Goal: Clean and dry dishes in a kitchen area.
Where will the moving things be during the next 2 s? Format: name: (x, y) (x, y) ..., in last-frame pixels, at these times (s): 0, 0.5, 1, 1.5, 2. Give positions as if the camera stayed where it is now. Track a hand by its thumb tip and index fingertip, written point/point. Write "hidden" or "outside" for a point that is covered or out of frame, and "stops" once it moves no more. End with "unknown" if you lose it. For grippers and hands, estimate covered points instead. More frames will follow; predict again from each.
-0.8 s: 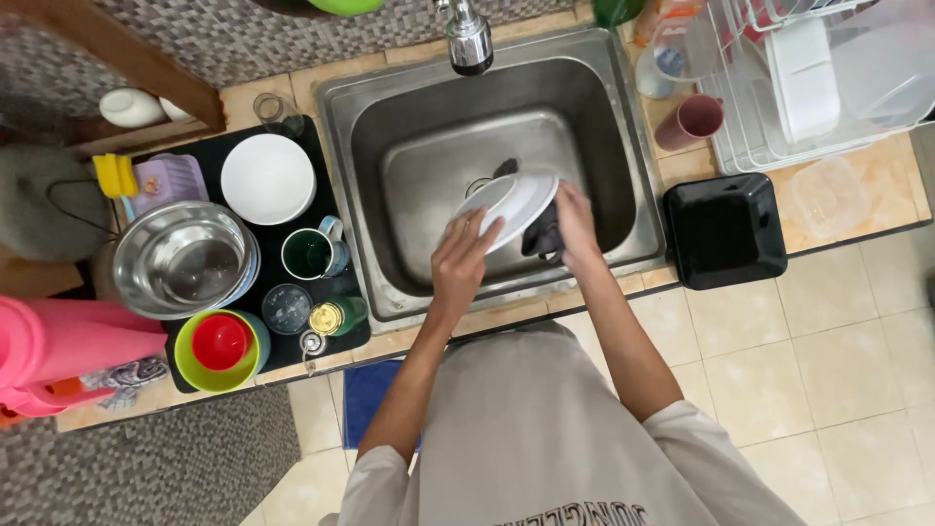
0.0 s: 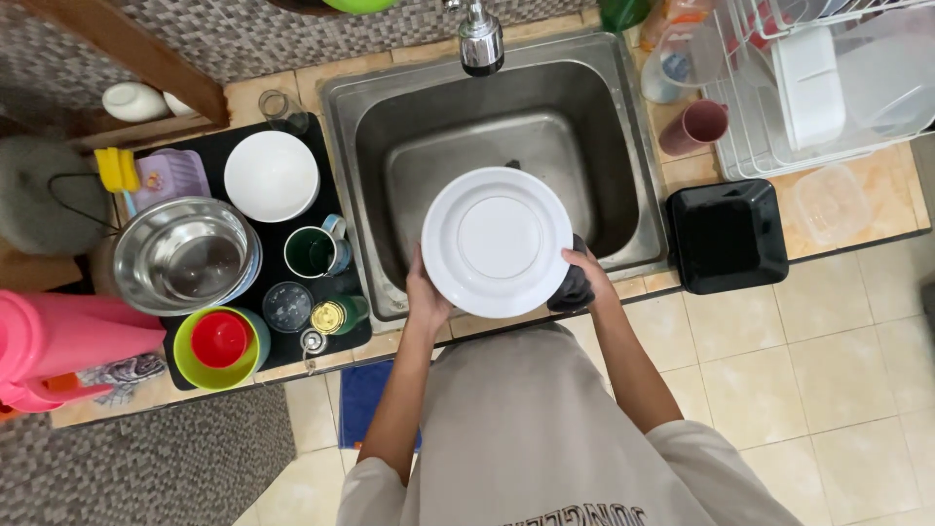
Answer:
white round plate: (497, 241) (493, 243) (502, 255) (529, 253) (516, 253)
dark gray cloth: (574, 283) (571, 235) (495, 215) (511, 237) (540, 261)
left hand: (432, 246)/(414, 227) (420, 252)/(463, 237) (437, 257)/(476, 243) (467, 265)/(492, 252) (455, 264)/(484, 250)
right hand: (564, 247)/(553, 234) (561, 204)/(564, 202) (478, 222)/(481, 192) (480, 243)/(488, 231) (517, 250)/(520, 237)

